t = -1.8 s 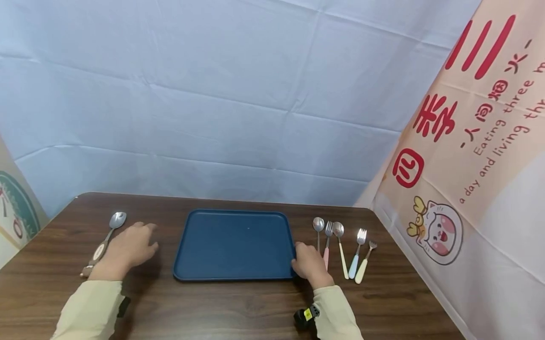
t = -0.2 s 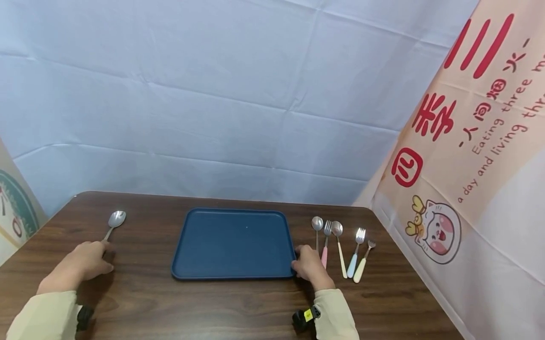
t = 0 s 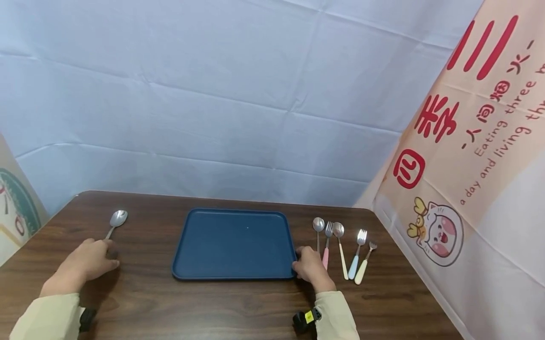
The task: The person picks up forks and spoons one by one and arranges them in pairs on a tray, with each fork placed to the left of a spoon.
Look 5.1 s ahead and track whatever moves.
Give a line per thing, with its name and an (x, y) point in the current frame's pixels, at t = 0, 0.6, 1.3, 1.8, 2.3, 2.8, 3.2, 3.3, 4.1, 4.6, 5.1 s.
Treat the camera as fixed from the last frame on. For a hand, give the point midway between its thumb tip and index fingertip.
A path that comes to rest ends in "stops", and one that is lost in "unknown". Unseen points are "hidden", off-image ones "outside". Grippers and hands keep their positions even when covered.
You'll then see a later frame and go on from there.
right hand: (302, 256) (302, 255) (298, 251) (296, 250) (305, 252) (320, 255) (326, 259) (327, 258) (330, 260) stops

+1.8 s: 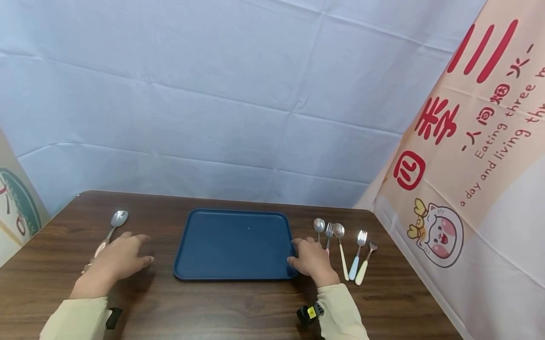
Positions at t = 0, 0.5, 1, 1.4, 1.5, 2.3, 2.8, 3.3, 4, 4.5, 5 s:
pink-handled fork: (328, 246) (328, 246) (328, 246) (328, 246) (328, 246) (326, 243) (328, 242) (328, 242) (327, 240) (316, 239) (300, 240)
left hand: (159, 248) (174, 253) (183, 256) (183, 258) (183, 258) (182, 266) stops
right hand: (297, 250) (306, 252) (321, 255) (327, 259) (328, 259) (331, 261) (332, 260) (334, 258) (333, 256) (322, 254) (306, 252)

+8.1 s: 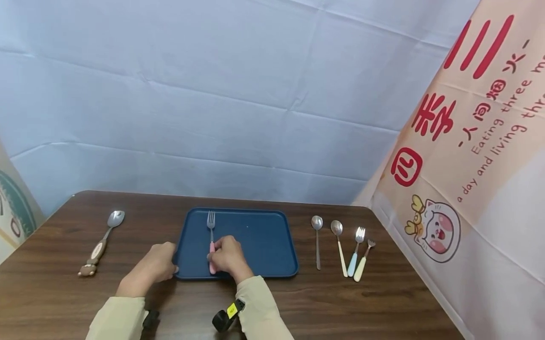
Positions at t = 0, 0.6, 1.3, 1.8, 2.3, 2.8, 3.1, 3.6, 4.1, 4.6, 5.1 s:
pink-handled fork: (212, 242) (196, 241) stops
right hand: (216, 252) (200, 252) (195, 256) (195, 255) (195, 256) (195, 256) (195, 256) (196, 255) (196, 255) (199, 257) (202, 254)

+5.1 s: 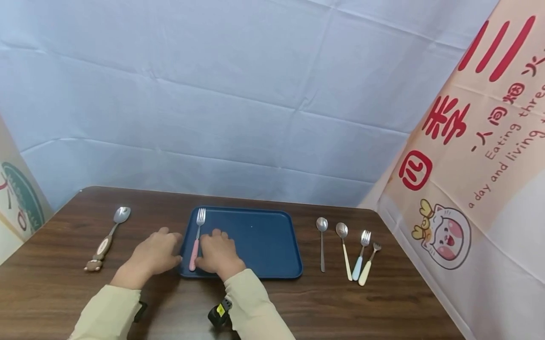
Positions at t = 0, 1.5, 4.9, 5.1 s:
left hand: (188, 250) (160, 250) (107, 255) (105, 254)
right hand: (206, 253) (257, 254) (308, 262) (308, 263)

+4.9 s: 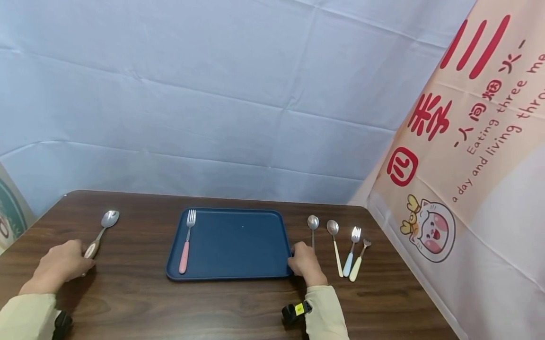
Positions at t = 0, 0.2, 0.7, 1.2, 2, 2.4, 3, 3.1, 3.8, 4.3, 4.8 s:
spoon with bear-shaped handle: (95, 243) (94, 243) (91, 238) (98, 239) (133, 238) (146, 239) (163, 239) (167, 238) (187, 237) (199, 239) (202, 241)
left hand: (94, 261) (92, 260) (89, 254) (96, 257) (135, 258) (149, 259) (166, 259) (169, 258) (192, 255) (203, 255) (207, 255)

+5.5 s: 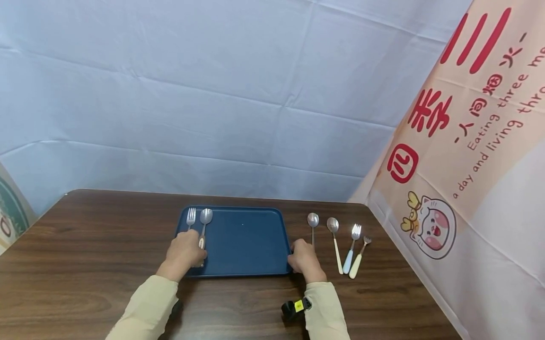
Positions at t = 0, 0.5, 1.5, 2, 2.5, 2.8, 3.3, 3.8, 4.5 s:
left hand: (207, 251) (208, 250) (207, 258) (204, 257) (188, 252) (185, 253) (176, 257) stops
right hand: (297, 257) (297, 257) (297, 251) (296, 251) (308, 252) (319, 256) (342, 258) (355, 260) (366, 266)

